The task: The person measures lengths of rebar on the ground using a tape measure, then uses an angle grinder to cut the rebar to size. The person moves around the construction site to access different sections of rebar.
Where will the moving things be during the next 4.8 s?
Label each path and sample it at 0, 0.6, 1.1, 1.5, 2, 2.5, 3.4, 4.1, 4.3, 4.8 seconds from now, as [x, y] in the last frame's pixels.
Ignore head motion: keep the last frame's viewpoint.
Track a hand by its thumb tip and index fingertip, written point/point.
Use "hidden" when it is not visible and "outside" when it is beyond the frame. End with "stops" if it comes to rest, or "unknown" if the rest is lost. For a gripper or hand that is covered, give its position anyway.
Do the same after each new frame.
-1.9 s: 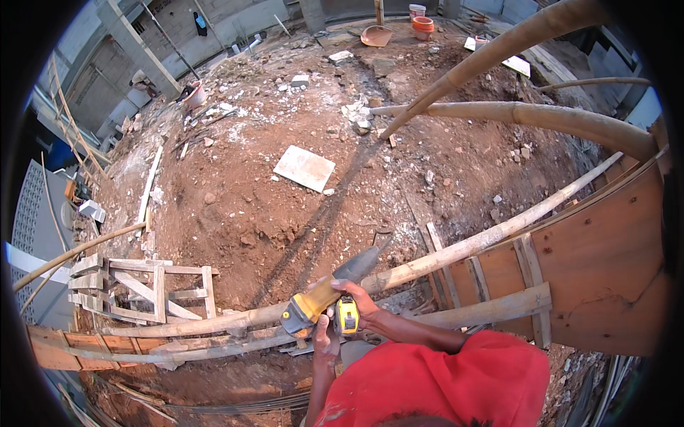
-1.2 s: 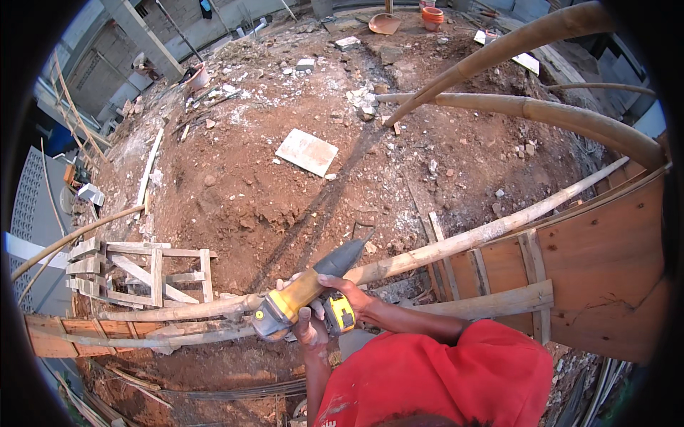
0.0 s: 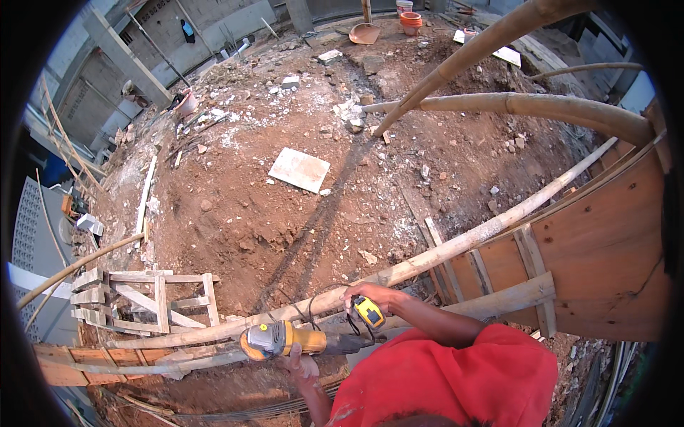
yellow and black angle grinder: [299, 341] [321, 324] [331, 317] [340, 316] [350, 309] [364, 302] [361, 308] [372, 276] [375, 269] [380, 263]
yellow tape measure: [369, 313] [374, 336] [378, 334] [383, 336] [390, 331] [395, 331] [392, 335] [392, 307] [390, 302] [393, 295]
black power cord: [312, 307] [345, 283] [353, 285] [301, 309] [304, 323] [286, 350] [302, 362] [307, 357] [318, 346] [330, 307]
left hand: [293, 347]/[283, 333] [324, 327]/[315, 319] [336, 314]/[327, 306] [334, 323]/[328, 317] [298, 346]/[289, 341] [263, 373]/[259, 370] [259, 381]/[259, 382] [292, 365]/[283, 360] [299, 350]/[289, 345] [313, 305]/[302, 295]
right hand: [344, 297]/[344, 303] [339, 346]/[332, 330] [339, 344]/[339, 325] [346, 342]/[339, 324] [352, 334]/[350, 319] [359, 325]/[361, 312] [358, 328]/[360, 319] [364, 293]/[369, 286] [367, 283]/[372, 280] [371, 277]/[377, 270]

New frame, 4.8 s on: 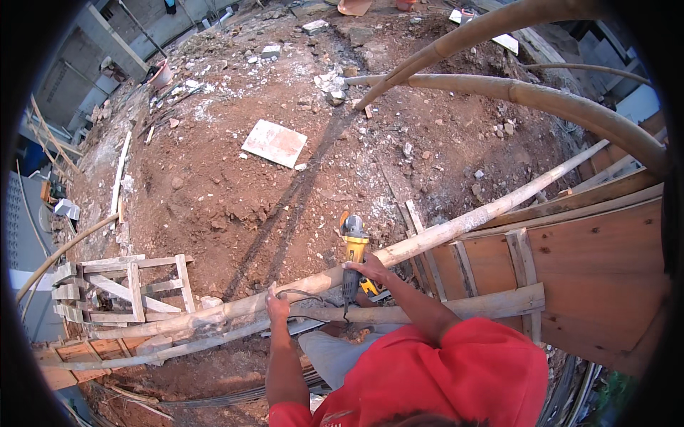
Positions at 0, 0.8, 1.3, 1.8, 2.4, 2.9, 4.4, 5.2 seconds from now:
black power cord: [302, 296] [302, 297] [301, 295] [306, 292] [289, 310] [290, 315] [295, 311] [306, 294]
left hand: [285, 294]/[274, 283] [295, 294]/[283, 287] [296, 293]/[283, 286] [298, 291]/[282, 283] [302, 285]/[285, 278] [300, 285]/[284, 278] [305, 285]/[289, 280] [298, 292]/[278, 288]

